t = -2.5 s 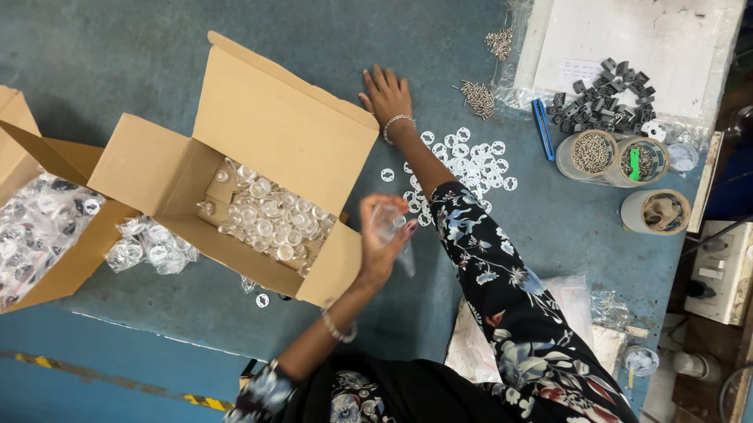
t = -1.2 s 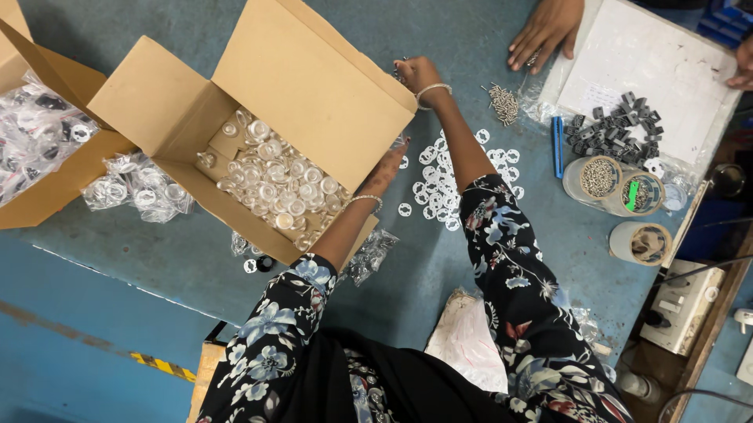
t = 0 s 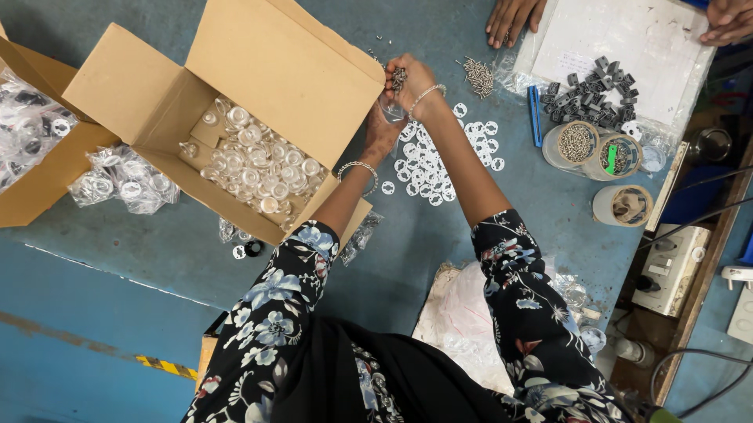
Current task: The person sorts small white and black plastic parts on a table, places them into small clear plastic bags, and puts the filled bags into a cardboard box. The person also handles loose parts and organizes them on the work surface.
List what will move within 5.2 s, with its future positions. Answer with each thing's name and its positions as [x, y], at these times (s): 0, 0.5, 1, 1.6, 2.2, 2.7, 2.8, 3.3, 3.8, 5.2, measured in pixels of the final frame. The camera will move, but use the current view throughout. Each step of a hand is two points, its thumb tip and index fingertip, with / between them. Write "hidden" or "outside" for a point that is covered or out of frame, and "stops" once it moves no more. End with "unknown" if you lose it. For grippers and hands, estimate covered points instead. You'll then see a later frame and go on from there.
left hand: [410, 118]/[378, 86] [408, 107]/[393, 90] [399, 101]/[378, 86] [366, 121]/[343, 110] [371, 122]/[343, 110] [382, 119]/[353, 103] [384, 119]/[355, 102] [390, 120]/[361, 99] [333, 115]/[340, 93] [361, 106]/[345, 92]
right hand: [398, 58]/[392, 69] [394, 69]/[385, 81] [414, 61]/[405, 66] [362, 83]/[402, 41] [380, 98]/[377, 75] [382, 100]/[382, 90] [381, 93]/[385, 88] [378, 107]/[381, 95] [400, 101]/[409, 84] [377, 109]/[374, 95]

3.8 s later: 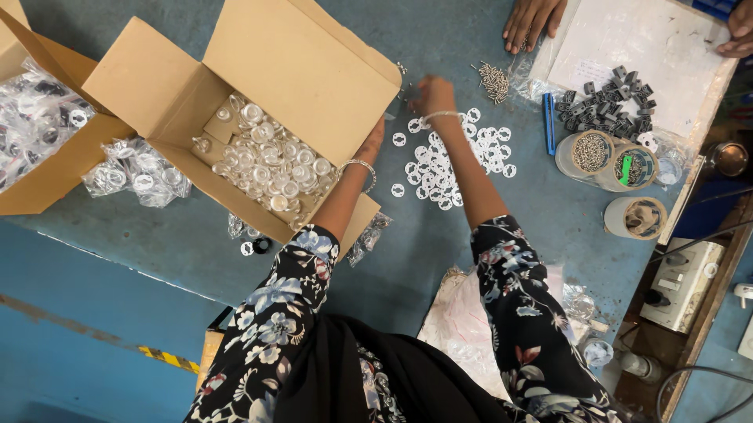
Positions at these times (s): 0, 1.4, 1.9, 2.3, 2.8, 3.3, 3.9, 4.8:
left hand: [346, 112]/[354, 90] [374, 103]/[358, 90] [386, 98]/[370, 90] [391, 100]/[373, 90] [389, 95]/[373, 91] [377, 93]/[367, 88] [380, 94]/[370, 87] [391, 97]/[376, 85]
right hand: [411, 100]/[420, 84] [387, 109]/[385, 96] [398, 77]/[404, 80] [385, 74]/[384, 70] [397, 75]/[397, 67] [398, 115]/[394, 101] [403, 87]/[403, 85] [409, 98]/[407, 96]

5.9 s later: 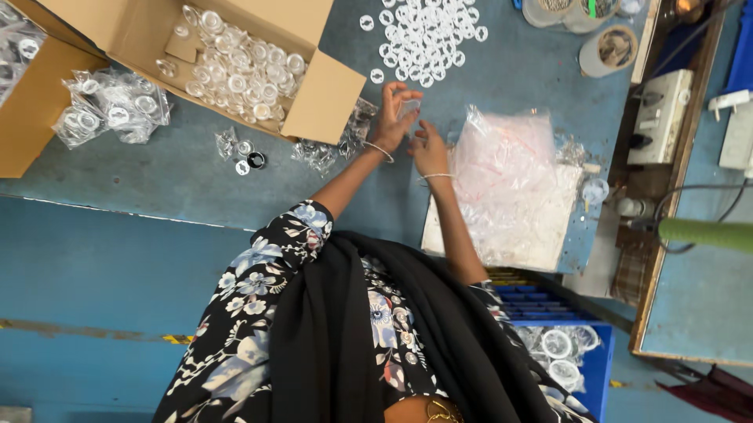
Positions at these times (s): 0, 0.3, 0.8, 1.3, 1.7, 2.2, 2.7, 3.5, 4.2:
clear zip bag for screws: [408, 115] [416, 123] [430, 104] stops
black plastic ring: [256, 160] [256, 160] [256, 160] [256, 160] [256, 160] [256, 160] [256, 160] [256, 160] [260, 117]
clear round plastic cap: [244, 148] [244, 148] [244, 148] [244, 148] [244, 148] [244, 148] [244, 148] [244, 148] [248, 112]
left hand: [414, 111]/[404, 87] [411, 100]/[406, 83] [231, 221]/[223, 222] [226, 197]/[222, 199] [247, 185]/[244, 189] [229, 223]/[228, 229] [163, 220]/[156, 214] [182, 179]/[172, 171] [182, 176]/[177, 170]
right hand: [415, 134]/[419, 118] [417, 119]/[425, 121] [424, 129]/[426, 127] [348, 167]/[350, 167] [335, 179]/[337, 178] [327, 181]/[329, 181] [241, 187]/[245, 176] [245, 128]/[238, 115] [234, 129]/[236, 117]

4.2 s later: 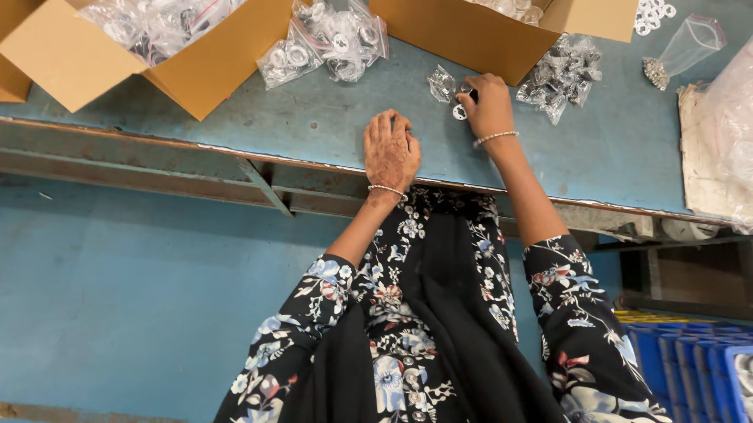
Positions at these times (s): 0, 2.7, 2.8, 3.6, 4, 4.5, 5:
small clear zip bag for parts: hidden hidden [357, 38] [393, 52] [408, 74] [438, 109] [423, 127]
small clear zip bag of white parts: hidden hidden hidden [361, 25] [359, 8] [377, 40] [377, 40]
white plastic disc: hidden hidden hidden hidden [388, 96] [433, 136] hidden
black plastic ring: hidden hidden hidden hidden [422, 68] [450, 101] hidden
left hand: [409, 135]/[407, 125] [206, 13]/outside [347, 74]/[332, 28] [382, 41]/[383, 41] outside [435, 95]/[431, 91] [429, 124]/[426, 125]
right hand: [458, 96]/[467, 81] [461, 133]/[459, 124] [476, 125]/[474, 116] [413, 88]/[431, 60] [424, 75]/[429, 72] [453, 110]/[452, 92] [452, 123]/[450, 123]

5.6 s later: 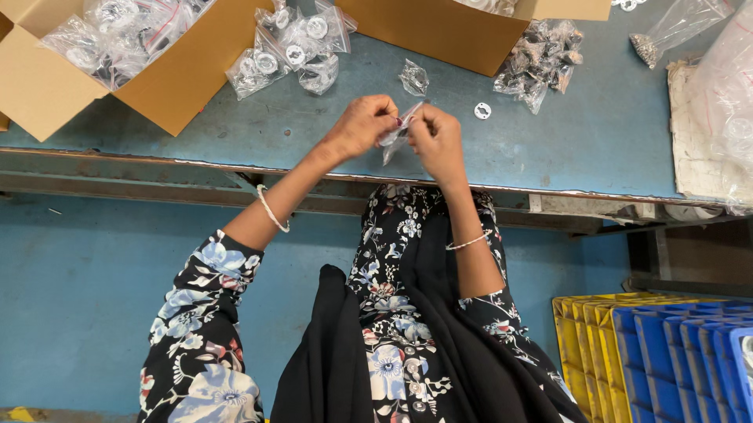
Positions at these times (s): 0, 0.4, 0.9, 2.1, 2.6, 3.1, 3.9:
small clear zip bag for parts: [399, 130] [396, 125] [430, 103] [513, 44] [540, 137] [415, 183] [448, 212]
small clear zip bag for parts: [318, 74] [318, 74] [318, 74] [318, 74] [313, 68] [385, 104] [440, 182]
white plastic disc: hidden hidden [445, 129] [452, 94] stops
left hand: [402, 120]/[397, 125] [392, 101]/[381, 89] [397, 101]/[396, 92] [404, 105]/[390, 77] [326, 82]/[300, 51] [368, 109]/[370, 101] [403, 178]/[402, 175]
right hand: [413, 116]/[410, 128] [408, 124]/[416, 133] [463, 106]/[448, 106] [564, 42]/[562, 37] [554, 107]/[545, 114] [401, 132]/[399, 113] [420, 176]/[426, 170]

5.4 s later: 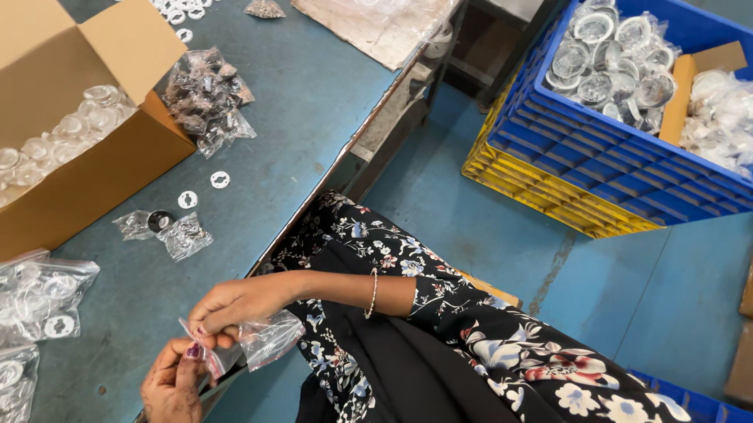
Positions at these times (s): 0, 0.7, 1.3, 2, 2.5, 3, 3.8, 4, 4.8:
small clear zip bag for parts: [271, 338] [275, 336] [277, 342] [270, 344] [267, 355] [282, 329] [244, 206] [223, 185] [193, 179]
small clear zip bag for parts: [205, 349] [208, 343] [212, 347] [197, 347] [191, 351] [194, 340] [183, 196] [160, 176] [129, 176]
left hand: [192, 349]/[207, 346] [206, 349]/[212, 340] [218, 353]/[216, 352] [182, 348]/[193, 339] [166, 356]/[176, 350] [167, 352]/[146, 351] [161, 218]/[159, 208] [150, 196]/[145, 184] [163, 216]/[135, 209]
right hand: [202, 331]/[213, 348] [199, 341]/[225, 342] [205, 343]/[226, 353] [196, 334]/[215, 347] [199, 337]/[208, 354] [219, 324]/[233, 315] [204, 171]/[206, 178] [181, 143]/[183, 157] [122, 160]/[117, 148]

